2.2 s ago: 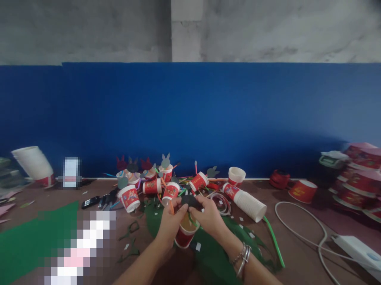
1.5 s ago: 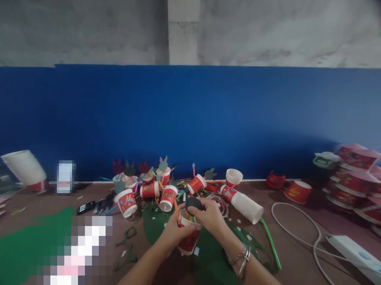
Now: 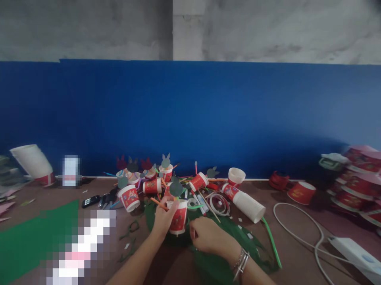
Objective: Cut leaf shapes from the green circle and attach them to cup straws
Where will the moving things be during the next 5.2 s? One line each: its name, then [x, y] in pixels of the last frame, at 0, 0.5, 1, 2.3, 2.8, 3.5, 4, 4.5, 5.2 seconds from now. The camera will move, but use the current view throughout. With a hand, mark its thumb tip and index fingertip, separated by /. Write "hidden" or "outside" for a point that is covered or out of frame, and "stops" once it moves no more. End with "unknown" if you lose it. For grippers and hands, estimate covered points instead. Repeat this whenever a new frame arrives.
red paper cup with straws and green cutout: [178, 217] [182, 225] [188, 228] stops
small white tape roll: [192, 203] [192, 204] hidden [203, 192] [203, 193] [204, 194] [203, 195] [198, 206] [198, 206]
left hand: [178, 201]/[176, 202] [171, 204]/[161, 192] [193, 226]/[197, 207] [200, 205]/[203, 197] [199, 204]/[202, 198] [200, 201]/[201, 201] [199, 201]/[200, 204] [195, 197]/[195, 199] [193, 192]/[198, 193]
right hand: [200, 239]/[194, 240] [199, 212]/[191, 211] [198, 217]/[190, 204] [208, 204]/[205, 203] unknown

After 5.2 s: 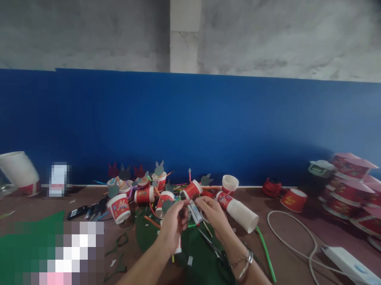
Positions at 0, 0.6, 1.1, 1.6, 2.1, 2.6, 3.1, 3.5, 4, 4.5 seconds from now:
left hand: [184, 201]/[190, 202] [185, 201]/[189, 198] [183, 198]/[186, 192] [183, 198]/[187, 192] [183, 198]/[187, 192] [183, 198]/[187, 192] [185, 200]/[190, 196] [191, 203]/[190, 208] [185, 203]/[185, 207] [187, 207]/[189, 211]
right hand: [196, 200]/[196, 207] [197, 204]/[197, 208] [186, 212]/[187, 219] [186, 213]/[187, 219] [186, 213]/[187, 219] [185, 214]/[187, 218] [184, 215]/[187, 219] [189, 208]/[192, 215] [191, 206]/[191, 214] [192, 209]/[192, 219]

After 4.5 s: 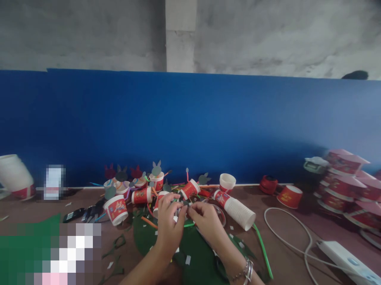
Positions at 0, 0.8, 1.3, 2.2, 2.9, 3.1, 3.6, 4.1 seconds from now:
white and blue glue tube: hidden hidden hidden [193, 212] [196, 202] [190, 207] stops
left hand: [185, 207]/[186, 211] [184, 209]/[185, 212] [186, 206]/[187, 214] [180, 202]/[181, 205] [176, 200]/[177, 203] [175, 200]/[176, 202] [177, 202]/[179, 206] [179, 204]/[180, 207]

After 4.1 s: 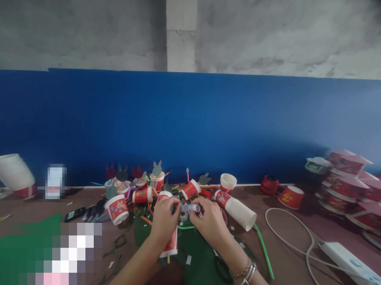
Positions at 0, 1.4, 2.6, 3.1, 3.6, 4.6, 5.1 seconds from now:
red paper cup with straws and green cutout: [170, 241] [172, 243] [180, 240] stops
white and blue glue tube: [191, 207] [199, 223] stops
left hand: [179, 204]/[181, 207] [177, 237]/[181, 218] [192, 278]/[204, 253] [192, 278]/[203, 254] [190, 278]/[203, 255] [193, 276]/[202, 257] [195, 272]/[202, 257]

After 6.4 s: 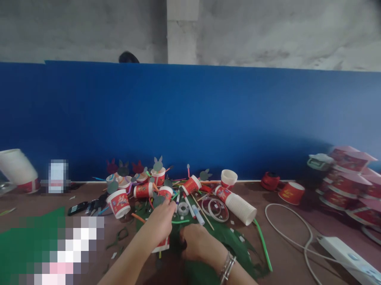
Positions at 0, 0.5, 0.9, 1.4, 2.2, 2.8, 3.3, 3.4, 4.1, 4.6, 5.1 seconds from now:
small white tape roll: [183, 208] [183, 208] [183, 208] [183, 208] hidden hidden hidden hidden [195, 194] [194, 194] [189, 200]
left hand: [165, 219]/[175, 214] [171, 218]/[177, 216] [175, 216]/[178, 213] [181, 220]/[183, 225] [185, 211]/[188, 217] [189, 208]/[188, 213] [183, 207]/[184, 211] [183, 207]/[184, 212] [191, 221]/[195, 222] [193, 215]/[195, 218] [186, 207]/[190, 210]
right hand: [187, 252]/[182, 246] [189, 247]/[183, 247] [191, 232]/[187, 236] [195, 236]/[192, 239] [192, 224]/[193, 226] [189, 215]/[191, 217] [212, 205]/[209, 209] [215, 209]/[211, 211] [197, 204]/[197, 205] stops

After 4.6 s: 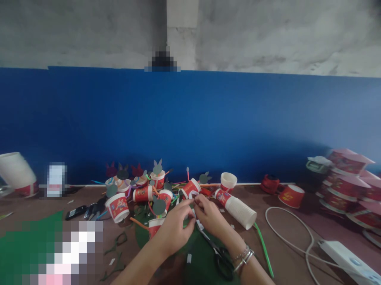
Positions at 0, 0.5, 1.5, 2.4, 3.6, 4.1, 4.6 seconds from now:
small white tape roll: [193, 197] [189, 203] [187, 202] [183, 213] stops
left hand: [192, 219]/[195, 222] [185, 211]/[189, 214] [184, 209]/[187, 208] [180, 199]/[173, 198] [179, 197]/[173, 192] stops
right hand: [197, 206]/[197, 208] [195, 208]/[194, 209] [195, 211]/[191, 213] [202, 202]/[200, 205] [188, 206]/[191, 212] stops

